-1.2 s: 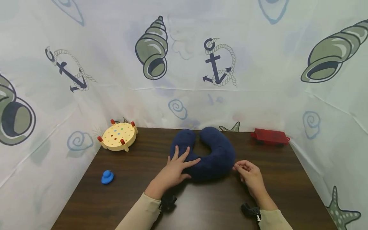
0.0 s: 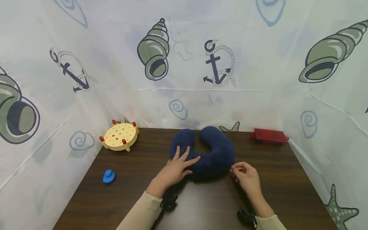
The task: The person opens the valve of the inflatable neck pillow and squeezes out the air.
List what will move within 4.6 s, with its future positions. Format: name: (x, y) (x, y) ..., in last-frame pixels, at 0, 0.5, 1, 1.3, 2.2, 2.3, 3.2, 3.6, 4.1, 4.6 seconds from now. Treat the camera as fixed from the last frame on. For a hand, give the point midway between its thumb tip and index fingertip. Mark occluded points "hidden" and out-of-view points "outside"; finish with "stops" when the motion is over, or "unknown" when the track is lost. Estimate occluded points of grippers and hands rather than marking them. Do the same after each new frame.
navy inflatable neck pillow: (205, 161) (205, 161) (205, 161) (204, 161) (204, 160) (204, 160) (204, 155) stops
left hand: (191, 164) (191, 164) (191, 164) (191, 165) (187, 165) (187, 164) (187, 157) (187, 159) (187, 160) (194, 161)
right hand: (227, 167) (223, 171) (217, 175) (213, 176) (204, 177) (202, 177) (190, 171) (190, 169) (187, 171) (187, 172)

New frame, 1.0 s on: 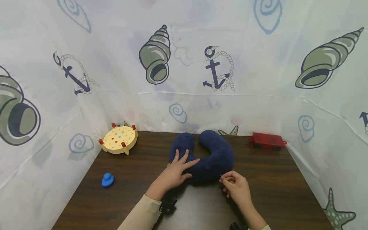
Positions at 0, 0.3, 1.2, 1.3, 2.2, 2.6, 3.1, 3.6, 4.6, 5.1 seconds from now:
navy inflatable neck pillow: (204, 164) (204, 164) (203, 163) (203, 163) (203, 158) (203, 157) (201, 158) (201, 158) (197, 157) (195, 164)
left hand: (191, 167) (190, 168) (186, 168) (186, 167) (186, 159) (186, 162) (187, 163) (193, 164) (188, 164) (186, 170)
right hand: (216, 178) (212, 179) (203, 180) (202, 180) (190, 174) (189, 172) (187, 174) (186, 175) (179, 175) (194, 169)

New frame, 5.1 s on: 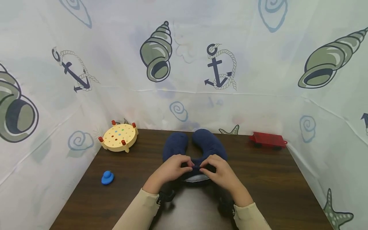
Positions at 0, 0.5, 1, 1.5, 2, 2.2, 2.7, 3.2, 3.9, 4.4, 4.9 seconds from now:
left hand: (187, 169) (189, 170) (192, 171) (194, 169) (194, 167) (194, 165) (197, 170) stops

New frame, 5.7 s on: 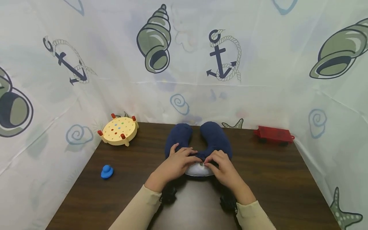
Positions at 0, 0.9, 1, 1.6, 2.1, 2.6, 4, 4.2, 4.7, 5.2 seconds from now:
left hand: (193, 162) (194, 165) (194, 165) (194, 164) (194, 165) (194, 165) (193, 163) (185, 152) (183, 155) (183, 153)

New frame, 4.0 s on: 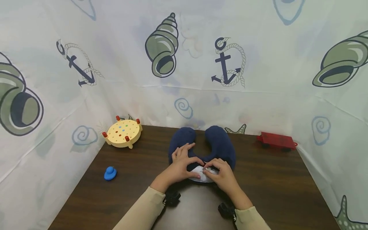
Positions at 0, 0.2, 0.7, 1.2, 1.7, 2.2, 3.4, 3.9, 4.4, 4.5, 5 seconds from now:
left hand: (197, 167) (189, 155) (186, 158) stops

